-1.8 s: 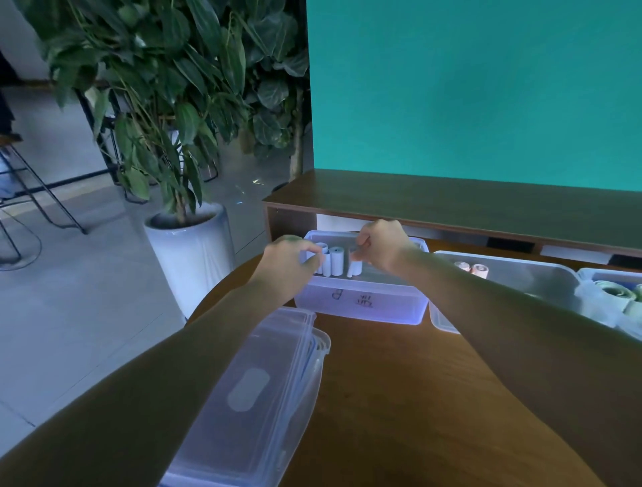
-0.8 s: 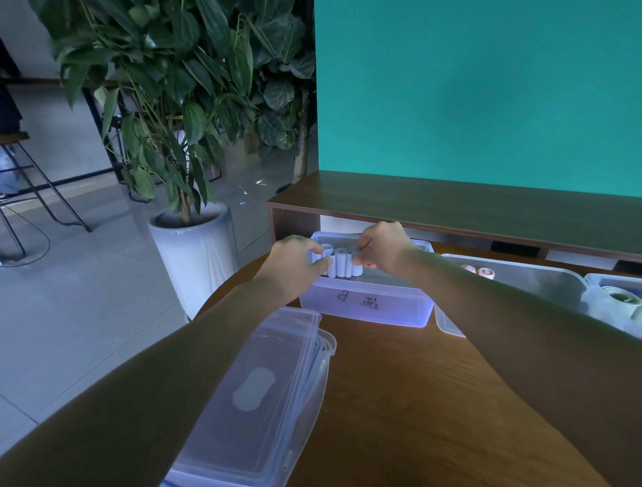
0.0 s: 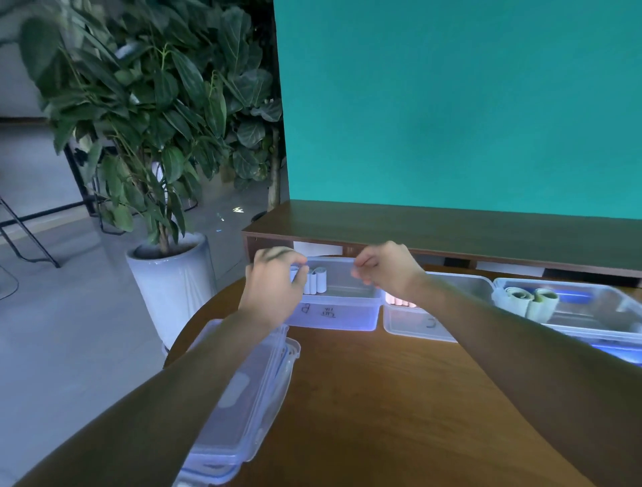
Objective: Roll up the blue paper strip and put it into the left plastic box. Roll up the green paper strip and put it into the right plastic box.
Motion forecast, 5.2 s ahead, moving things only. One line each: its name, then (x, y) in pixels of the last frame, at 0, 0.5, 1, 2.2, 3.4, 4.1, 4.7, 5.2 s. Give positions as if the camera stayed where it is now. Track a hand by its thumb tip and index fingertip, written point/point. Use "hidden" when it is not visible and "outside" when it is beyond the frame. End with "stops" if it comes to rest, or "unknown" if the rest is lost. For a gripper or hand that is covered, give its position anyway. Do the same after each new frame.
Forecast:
green strip: hidden outside outside outside outside outside (436, 403) (452, 428)
left hand: (299, 267)/(303, 263) (461, 378)/(461, 362) outside outside unknown
right hand: (361, 272)/(359, 276) (556, 404)/(553, 405) outside outside unknown

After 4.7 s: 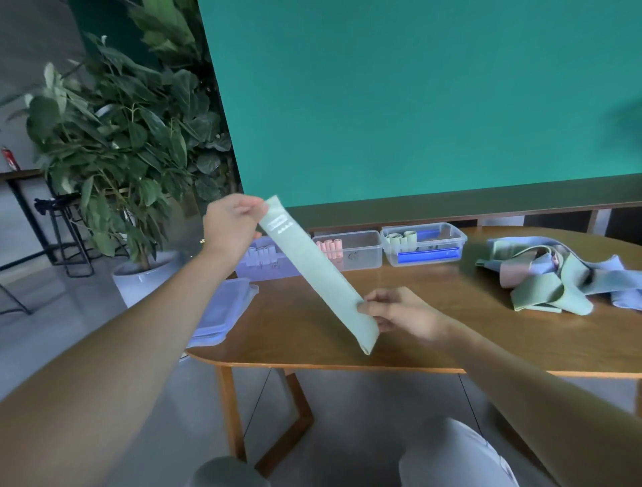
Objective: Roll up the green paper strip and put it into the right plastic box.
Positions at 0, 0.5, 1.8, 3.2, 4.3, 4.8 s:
green strip: (321, 275) (343, 297) (344, 305) (364, 305) stops
left hand: (262, 207)/(263, 204) (264, 266)/(279, 264) (275, 300)/(284, 295) (373, 347)/(374, 332) (372, 349)/(368, 350) (370, 344)/(365, 347)
right hand: (358, 305)/(358, 310) (406, 293)/(411, 295) (397, 290)/(402, 286) (373, 304)/(372, 304) (386, 354)/(387, 351) (383, 347)/(395, 348)

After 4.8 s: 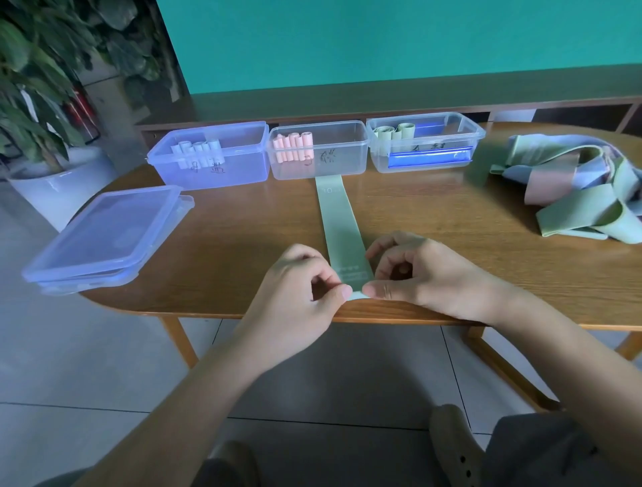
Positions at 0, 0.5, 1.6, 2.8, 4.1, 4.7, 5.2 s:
left hand: (346, 287)/(339, 290) (346, 288)/(351, 290) (351, 283)/(349, 280) (346, 275)/(345, 256) (344, 275)/(342, 271) (341, 265)/(339, 254) (339, 257)/(343, 253)
right hand: (364, 290)/(381, 291) (365, 290)/(359, 290) (361, 280)/(358, 279) (362, 272)/(356, 266) (366, 279)/(361, 271) (360, 271)/(355, 261) (361, 260)/(351, 251)

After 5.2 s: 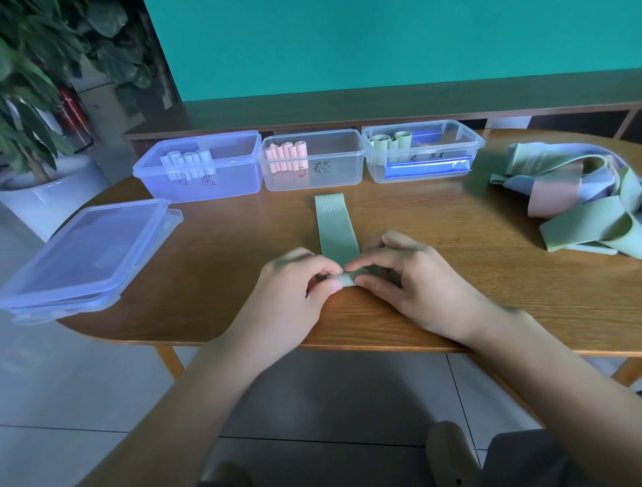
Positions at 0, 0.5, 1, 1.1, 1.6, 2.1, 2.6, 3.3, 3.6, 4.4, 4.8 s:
green strip: (337, 241) (337, 237) (339, 239) (340, 243) (342, 252) (342, 246) (340, 243) (342, 267) (339, 262) (339, 251) (339, 247)
left hand: (335, 277)/(338, 272) (341, 275)/(340, 262) (336, 272)/(337, 259) (337, 276)/(338, 264) (336, 276)/(339, 274) (342, 276)/(341, 262) (342, 267)/(343, 250) (342, 293)/(341, 280) (335, 277)/(333, 268) (330, 256)/(334, 244) (335, 256)/(335, 234)
right hand: (358, 280)/(348, 270) (356, 276)/(345, 260) (356, 276)/(353, 261) (358, 281)/(357, 266) (359, 288)/(355, 279) (358, 271)/(351, 262) (357, 268)/(351, 254) (361, 297)/(356, 278) (356, 284)/(350, 273) (352, 266)/(343, 247) (352, 258)/(346, 242)

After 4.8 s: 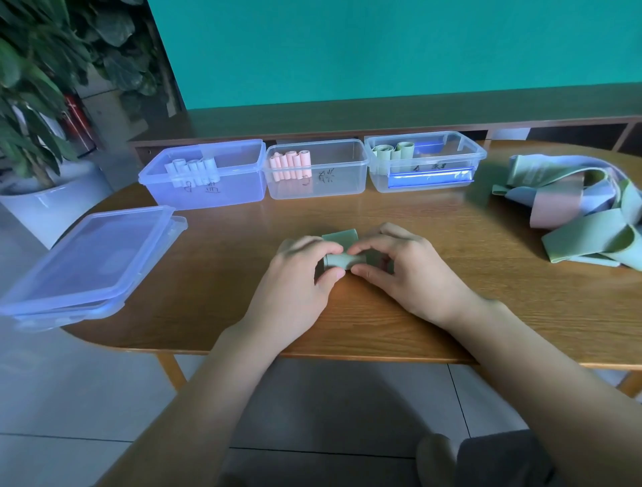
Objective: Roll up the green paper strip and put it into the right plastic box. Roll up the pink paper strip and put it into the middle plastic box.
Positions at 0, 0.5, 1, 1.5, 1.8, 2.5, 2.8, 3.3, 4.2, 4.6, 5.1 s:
green strip: (343, 256) (339, 251) (341, 240) (342, 228) (341, 221) (393, 173) (435, 129) (426, 150) stops
left hand: (339, 265)/(340, 243) (334, 261)/(337, 235) (332, 247)/(335, 225) (337, 239)/(338, 214) (340, 227)/(341, 211) (384, 179)/(382, 170) (398, 152)/(392, 140) (404, 157)/(396, 153) (409, 161)/(398, 150) (407, 162)/(396, 152) (426, 169)/(415, 152)
right hand: (357, 268)/(350, 251) (359, 258)/(349, 243) (356, 247)/(347, 229) (351, 235)/(345, 213) (351, 223)/(347, 206) (407, 179)/(404, 171) (443, 132)/(451, 128) (427, 144)/(432, 144) (426, 153)/(432, 139) (436, 151)/(440, 143) (484, 135)/(491, 129)

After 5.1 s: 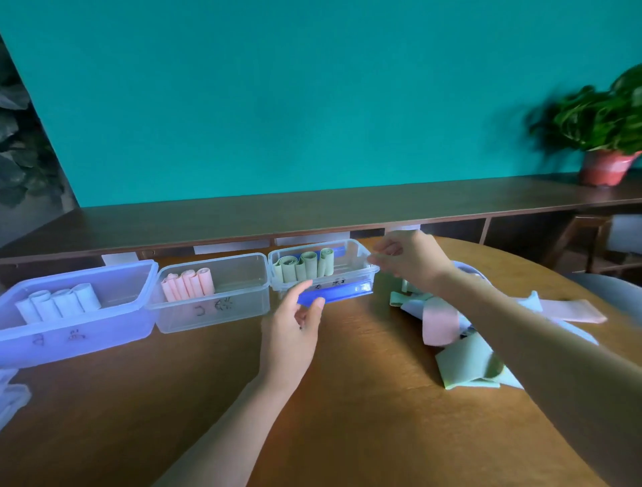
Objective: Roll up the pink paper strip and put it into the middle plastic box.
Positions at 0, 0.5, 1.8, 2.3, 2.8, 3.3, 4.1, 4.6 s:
pink strip: (440, 324) (447, 330) (397, 308) hidden hidden outside (209, 438) (220, 449)
green looped strip: hidden (335, 365) (335, 365) (335, 365) (335, 365) (335, 365) (403, 323) (399, 352)
left hand: (321, 300)/(310, 279) (436, 328)/(434, 314) (398, 178)/(424, 165) unknown
right hand: (372, 258)/(377, 252) (477, 331)/(472, 323) (472, 249)/(457, 218) unknown

